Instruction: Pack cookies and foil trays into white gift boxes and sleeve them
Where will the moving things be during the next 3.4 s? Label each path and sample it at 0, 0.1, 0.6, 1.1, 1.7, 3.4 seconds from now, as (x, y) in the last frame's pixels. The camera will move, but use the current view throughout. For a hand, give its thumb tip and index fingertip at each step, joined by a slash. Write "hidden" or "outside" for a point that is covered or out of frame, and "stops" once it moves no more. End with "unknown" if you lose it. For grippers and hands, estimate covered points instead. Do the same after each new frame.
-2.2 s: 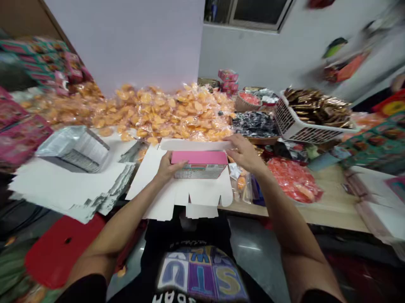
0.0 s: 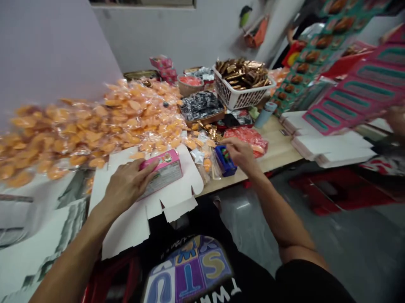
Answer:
left hand: (155, 170)/(158, 161) (155, 171)/(157, 164) (165, 167)/(164, 164) (162, 169)/(167, 165) (162, 171)/(165, 167) (153, 178)/(153, 166)
right hand: (220, 148)/(214, 146) (237, 154)/(234, 156) (227, 162)/(234, 165) (223, 167)/(227, 169) (160, 167)/(170, 149) (230, 171)/(234, 175)

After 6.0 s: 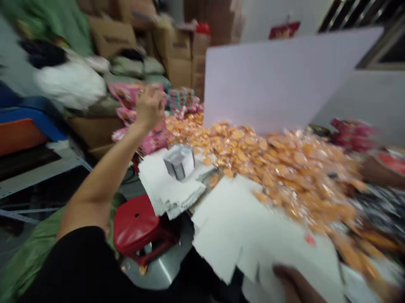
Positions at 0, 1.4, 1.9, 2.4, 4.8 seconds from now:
pink gift box: (133, 93) (165, 94) (165, 94) (165, 94) hidden
pink gift box with white inside: (259, 240) (247, 187) (313, 289) (259, 252) (263, 238)
left hand: (166, 106)/(168, 105) (254, 148)/(259, 141) (230, 224)/(224, 201) (200, 215)/(201, 206) (237, 251)/(233, 238)

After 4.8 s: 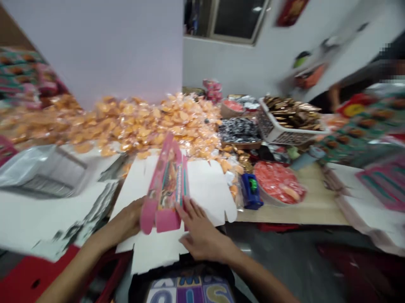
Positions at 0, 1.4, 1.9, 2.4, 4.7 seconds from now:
pink gift box with white inside: (168, 192) (183, 180) (181, 172) (178, 149) (164, 190)
left hand: (155, 217)/(155, 208) (159, 189)/(156, 179) unknown
right hand: (186, 235)/(178, 200) (169, 225)/(167, 214) (157, 208)/(151, 198) (171, 192)/(168, 183) (186, 183)/(186, 159)

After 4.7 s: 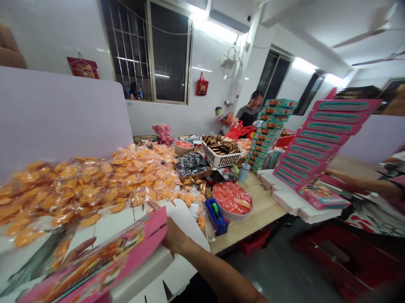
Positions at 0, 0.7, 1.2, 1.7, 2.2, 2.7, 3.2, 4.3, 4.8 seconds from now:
pink gift box with white inside: (120, 257) (113, 256) (137, 245) (138, 253) (107, 258) (107, 264) (121, 248) (141, 228) (141, 228)
wrapped wooden chopsticks: hidden hidden hidden hidden hidden (205, 206) hidden (142, 230) (162, 238)
left hand: (95, 252)/(97, 241) (101, 276)/(87, 287) (109, 252)/(100, 254) (146, 278)/(138, 269) (146, 291)/(159, 279) (169, 273)/(172, 268) (158, 281)/(162, 269) unknown
right hand: (144, 236)/(143, 208) (152, 231)/(147, 211) (208, 228)/(204, 223) (215, 227)/(213, 233) (209, 236)/(212, 231) (219, 203)/(217, 200) unknown

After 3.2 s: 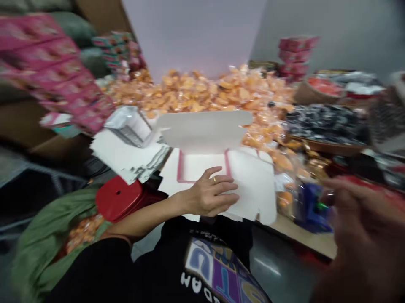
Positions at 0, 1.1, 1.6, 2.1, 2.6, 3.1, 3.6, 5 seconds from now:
pink gift box with white inside: (202, 158) (219, 154) (219, 154) (220, 150) (218, 154) (217, 158) (224, 151) (227, 152)
wrapped wooden chopsticks: hidden (223, 157) (238, 175) stops
small black packet: hidden hidden hidden hidden hidden hidden (332, 138) (222, 161)

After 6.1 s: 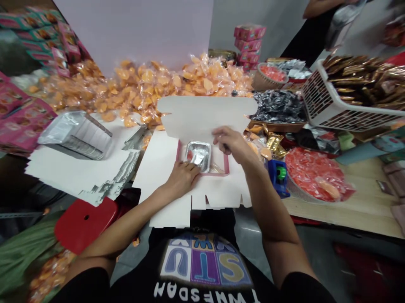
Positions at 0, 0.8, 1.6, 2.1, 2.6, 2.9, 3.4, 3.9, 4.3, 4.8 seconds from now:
small black packet: (225, 147) (235, 157) (266, 151) hidden hidden hidden hidden hidden hidden hidden
clear bag of orange cookies: hidden hidden hidden hidden hidden hidden (116, 89) (97, 79) (185, 145) (207, 145)
left hand: (198, 174)/(199, 172) (201, 175)/(204, 153) (202, 170)/(205, 170) (144, 110)/(127, 106) (142, 98)/(135, 99) (140, 99)/(136, 100) (124, 87)/(127, 88) (76, 64)/(92, 78) (185, 133)/(181, 143) (208, 135)/(201, 143)
right hand: (213, 139)/(209, 135) (235, 153)/(233, 145) (262, 148)/(258, 143) (258, 135)/(253, 134) (229, 93)/(226, 81) (222, 89)/(222, 86) unknown

